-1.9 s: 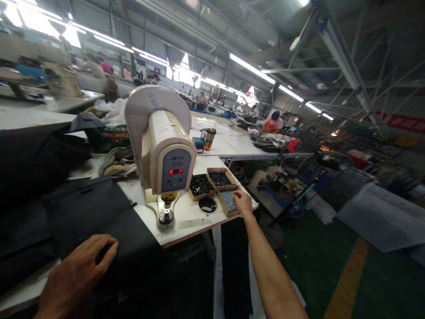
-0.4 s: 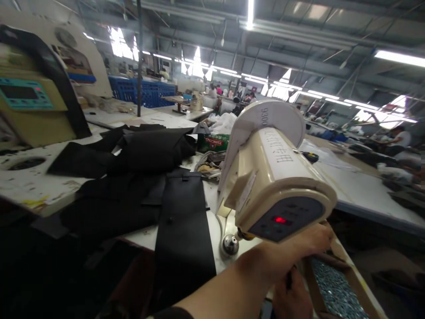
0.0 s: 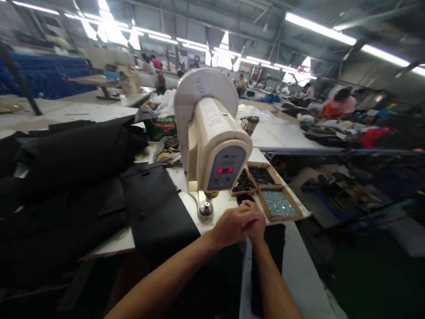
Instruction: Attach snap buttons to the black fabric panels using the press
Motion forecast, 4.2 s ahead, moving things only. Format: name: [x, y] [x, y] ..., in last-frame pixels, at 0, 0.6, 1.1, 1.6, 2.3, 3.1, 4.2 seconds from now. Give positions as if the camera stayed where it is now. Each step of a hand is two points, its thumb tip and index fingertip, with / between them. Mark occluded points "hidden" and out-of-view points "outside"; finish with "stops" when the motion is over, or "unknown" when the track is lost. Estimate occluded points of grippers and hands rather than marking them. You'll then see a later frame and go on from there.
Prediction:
black fabric panel: [166, 226] [166, 226] [166, 226] [166, 226] [166, 226] [158, 240] [167, 252]
black snap part: hidden [192, 216] [192, 217] [192, 216] [207, 204] hidden hidden
left hand: [255, 225]/[261, 221] [191, 220]/[195, 217] [191, 220]/[195, 218] [191, 219]/[193, 218] [206, 204]/[207, 204] [169, 193]/[176, 184] [185, 222]/[187, 217]
right hand: [245, 207]/[243, 207] [215, 205]/[214, 204] [210, 205]/[208, 203] [210, 206]/[208, 202] [218, 202]/[218, 199] [222, 202]/[221, 199] [191, 226]/[193, 232]

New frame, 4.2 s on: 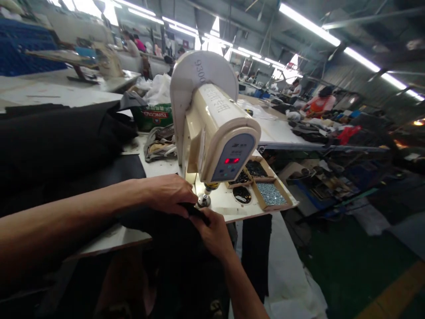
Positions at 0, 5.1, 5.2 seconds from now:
black fabric panel: [176, 244] [87, 281] [94, 246]
left hand: [185, 213]/[187, 209] [67, 192]/[70, 185] [47, 185]/[45, 178]

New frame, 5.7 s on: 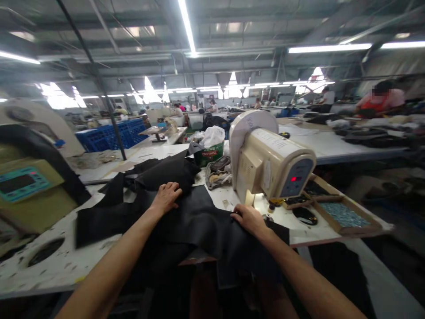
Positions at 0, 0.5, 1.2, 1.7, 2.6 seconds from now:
left hand: [176, 204]/[181, 196] [180, 212]/[183, 207] [180, 210]/[182, 209] [181, 209]/[181, 208] [171, 229]/[172, 222]
right hand: [233, 214]/[235, 214] [234, 228]/[229, 223] [232, 224]/[230, 222] [232, 224]/[232, 223] [223, 245]/[221, 244]

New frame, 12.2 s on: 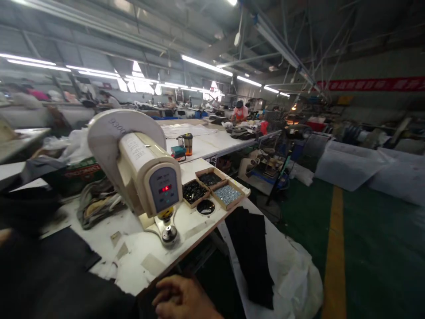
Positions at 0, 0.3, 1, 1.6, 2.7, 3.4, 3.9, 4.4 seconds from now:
black snap cap: hidden hidden [188, 199] [179, 215] [171, 231] hidden hidden hidden
silver snap part: hidden hidden hidden hidden hidden hidden [229, 184] [207, 201]
right hand: [163, 295]/[164, 276] [208, 194]/[205, 195] [187, 200]/[184, 199] [180, 211]/[178, 209] [180, 223]/[181, 214] unknown

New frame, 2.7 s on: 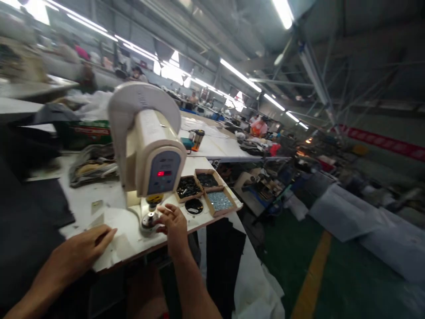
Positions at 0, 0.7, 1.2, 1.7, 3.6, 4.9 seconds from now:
silver snap part: hidden hidden [226, 192] [200, 201] hidden [194, 203]
left hand: [113, 233]/[110, 241] [116, 231]/[117, 235] [126, 234]/[126, 239] [199, 202]/[203, 198] [206, 232]/[209, 230] [120, 231]/[120, 228]

